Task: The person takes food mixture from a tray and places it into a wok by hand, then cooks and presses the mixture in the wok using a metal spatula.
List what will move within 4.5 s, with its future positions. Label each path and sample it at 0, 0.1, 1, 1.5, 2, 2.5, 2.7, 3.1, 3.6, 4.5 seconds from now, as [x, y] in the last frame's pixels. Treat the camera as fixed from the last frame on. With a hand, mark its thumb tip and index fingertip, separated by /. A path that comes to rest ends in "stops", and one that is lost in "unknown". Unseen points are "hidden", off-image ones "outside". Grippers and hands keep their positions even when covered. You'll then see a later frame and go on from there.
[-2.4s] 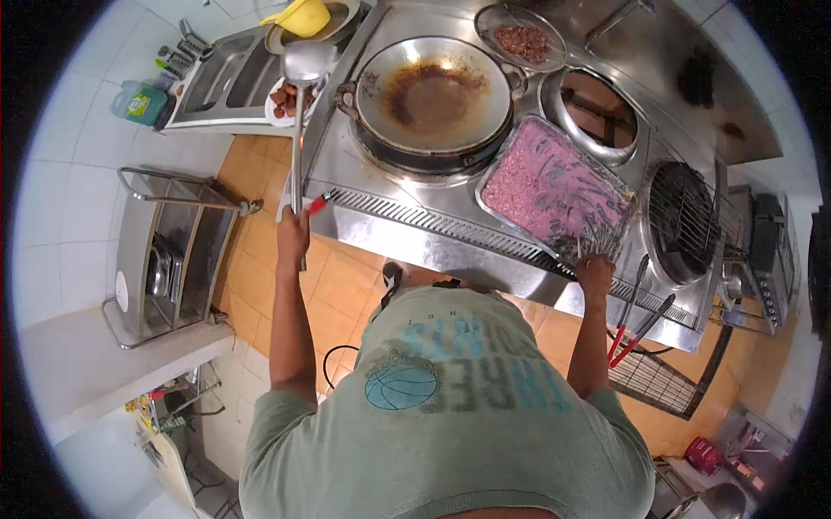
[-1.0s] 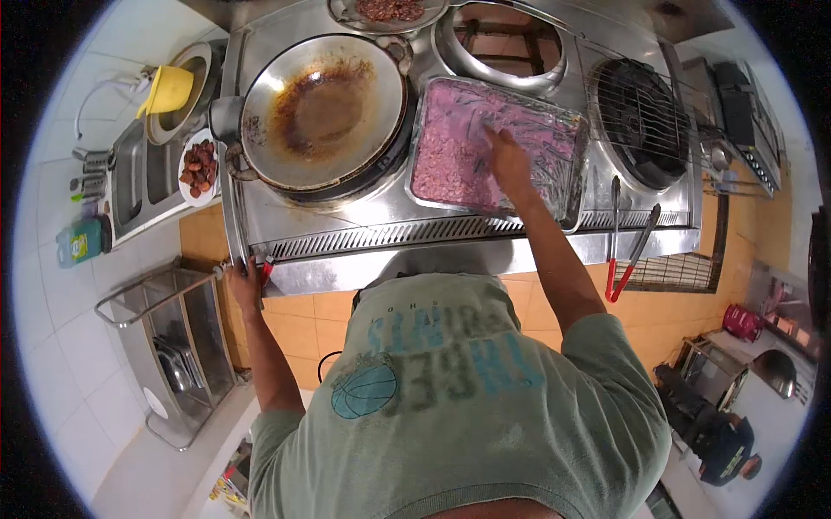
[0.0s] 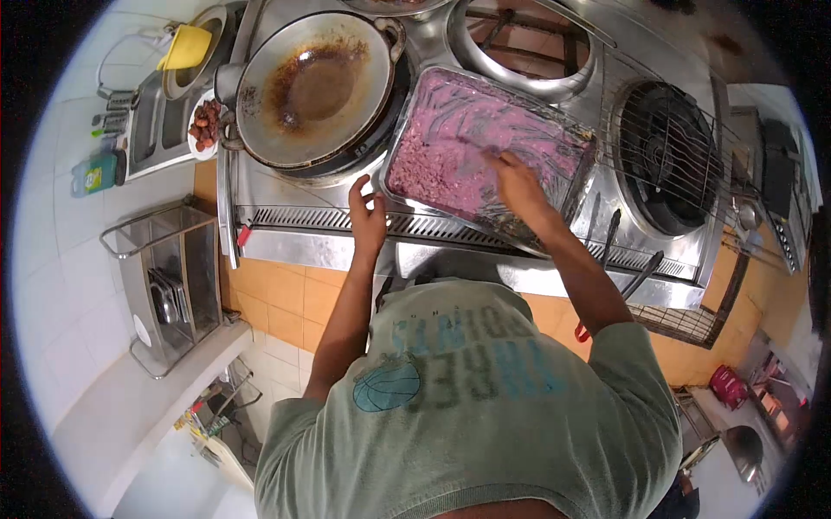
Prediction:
small metal spoon: [475, 145] [488, 133] [521, 191] [448, 197] [459, 181] [472, 164] [467, 155] [484, 142] [510, 163] [445, 200]
left hand: [379, 195]/[367, 177] [384, 191]/[375, 174] [388, 193]/[382, 176] [388, 194]/[387, 179] [372, 207]/[364, 187] [349, 228]/[339, 210] [350, 231]/[340, 214] [369, 222]/[363, 199] [396, 202]/[398, 189] [391, 208]/[396, 193]
right hand: [504, 176]/[483, 153] [514, 170]/[496, 143] [535, 221]/[521, 189] [466, 211]/[455, 199] [482, 197]/[467, 181] [493, 179]/[481, 161] [496, 172]/[479, 154] [501, 163]/[484, 141] [528, 186]/[512, 163] [467, 214]/[450, 194]

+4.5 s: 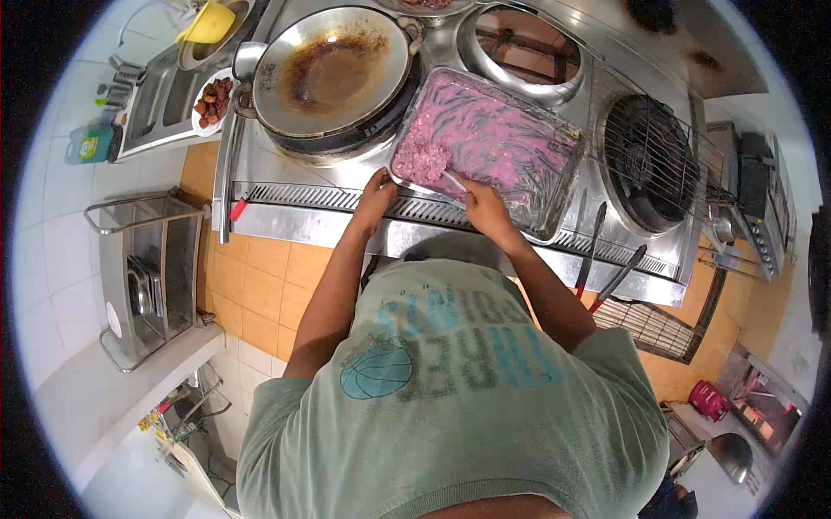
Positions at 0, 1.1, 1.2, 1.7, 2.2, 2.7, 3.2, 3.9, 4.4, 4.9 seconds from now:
small metal spoon: [449, 178] [334, 64] [333, 65] [341, 61] [353, 65] [357, 60] [350, 65] [356, 62] [355, 49] [500, 162]
portion of pink minced meat mixture: [430, 167] [324, 68] [326, 72] [333, 75] stops
left hand: [395, 186]/[400, 174] [323, 242]/[306, 221] [319, 253]/[301, 230] [303, 259]/[291, 239] [291, 268]/[280, 242] [283, 275]/[273, 250] [281, 265]/[271, 240] [280, 275]/[273, 256] [287, 299]/[280, 281] [321, 318]/[313, 304]
right hand: [469, 192]/[454, 172] [355, 71]/[333, 59] [356, 71]/[338, 61] [357, 74]/[350, 67] [360, 84]/[352, 77] [361, 75]/[362, 75] [352, 77]/[357, 79] [367, 78]/[352, 63] [365, 68]/[348, 53] [512, 190]/[510, 161]

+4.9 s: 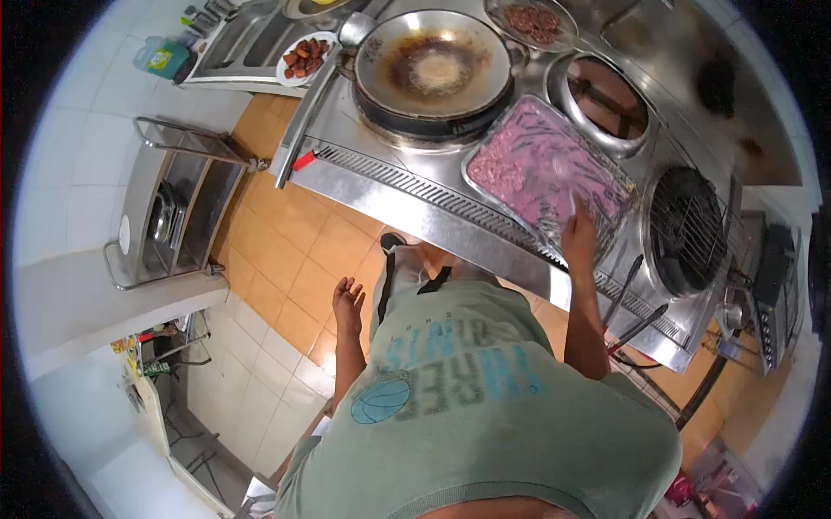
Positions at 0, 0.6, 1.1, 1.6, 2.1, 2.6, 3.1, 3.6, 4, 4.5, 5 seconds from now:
long metal spatula: [314, 87] [314, 87] [316, 89] [298, 69] [294, 67] [350, 78] [377, 66] [445, 56] [471, 104] [497, 95] [503, 88]
small metal spoon: [569, 189] [561, 244] stops
left hand: [351, 292]/[345, 277] [272, 198]/[261, 195] [299, 165]/[290, 156] [284, 148]/[279, 143] [279, 171]/[275, 167] [325, 241]/[333, 209] [312, 213]/[318, 209] [311, 208]/[319, 204] [303, 180]/[309, 180] [302, 188]/[306, 191] [296, 190]/[310, 192]
right hand: [573, 218]/[577, 192] [539, 280]/[565, 261] [396, 266]/[401, 251] [378, 250]/[383, 231] [335, 206]/[339, 175] [309, 190]/[317, 183] [364, 220]/[372, 220] [410, 208]/[420, 208] [455, 218]/[468, 218] [499, 205]/[504, 210] [520, 180]/[525, 183]

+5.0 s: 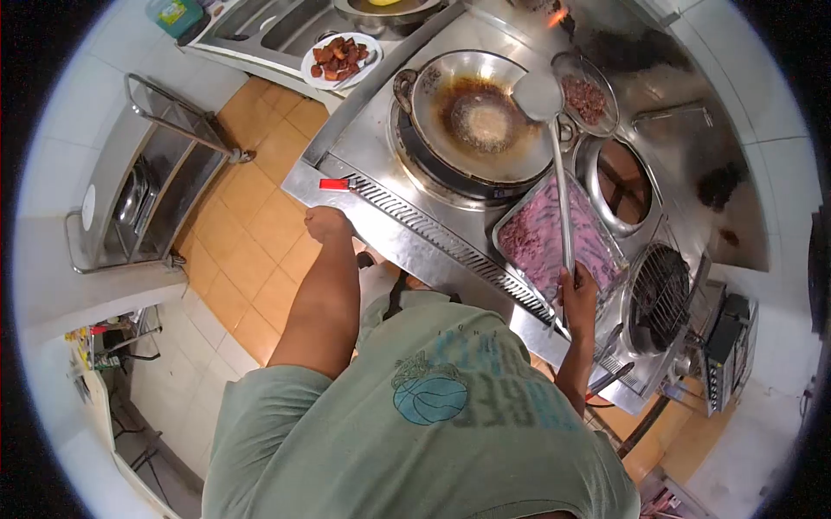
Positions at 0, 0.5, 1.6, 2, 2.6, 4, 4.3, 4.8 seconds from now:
long metal spatula: [561, 173] [556, 157] [540, 167] [541, 176] [550, 181] [553, 186] [554, 176] [546, 185]
left hand: [308, 213]/[320, 216] [328, 210]/[317, 217] [310, 211]/[320, 217] [325, 215]/[319, 219] [331, 216]/[315, 218] [330, 219]/[312, 219] [328, 212]/[313, 215] [331, 212]/[316, 215]
right hand: [562, 269]/[561, 269] [561, 277]/[573, 249] [543, 272]/[557, 242] [544, 276]/[556, 249] [551, 276]/[563, 247] [557, 282]/[565, 252] stops

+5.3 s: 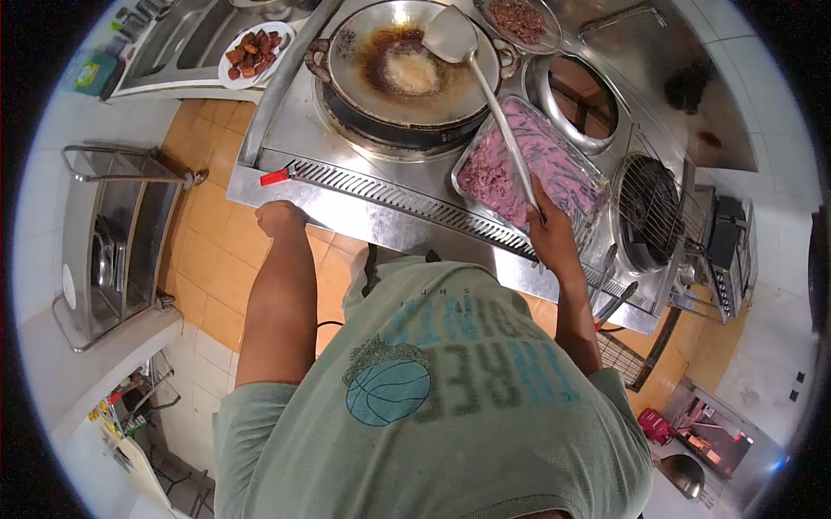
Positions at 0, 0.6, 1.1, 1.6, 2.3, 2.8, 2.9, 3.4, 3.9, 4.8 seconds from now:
long metal spatula: [493, 104] [493, 105] [502, 112] [492, 106] [497, 106] [499, 94] [497, 93] [493, 100] [504, 104] [507, 130]

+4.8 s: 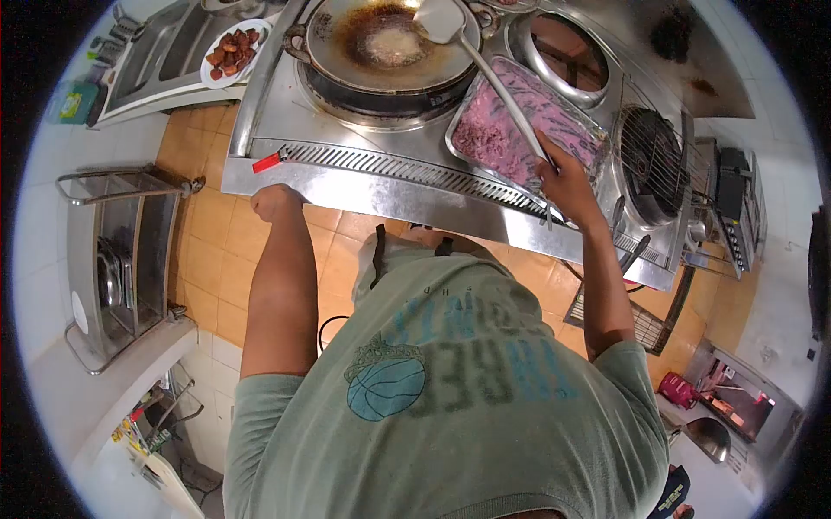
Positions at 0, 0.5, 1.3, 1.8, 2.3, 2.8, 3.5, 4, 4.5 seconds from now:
long metal spatula: [493, 80] [464, 88] [453, 88] [457, 89] [468, 67] [452, 92] [433, 81] [438, 66] [475, 46]
left hand: [271, 193]/[265, 207] [287, 202]/[257, 207] [290, 203]/[260, 208] [284, 197]/[263, 210] [260, 202]/[273, 198] [264, 199]/[273, 201] [257, 204]/[271, 201] [263, 197]/[274, 197] [258, 204]/[272, 199]
right hand: [540, 161]/[538, 125] [527, 169]/[521, 137] [518, 160]/[514, 137] [522, 156]/[515, 130] [534, 142]/[526, 112] [522, 167]/[514, 138] [501, 181]/[501, 148] [481, 184]/[487, 139] [535, 188]/[539, 146]

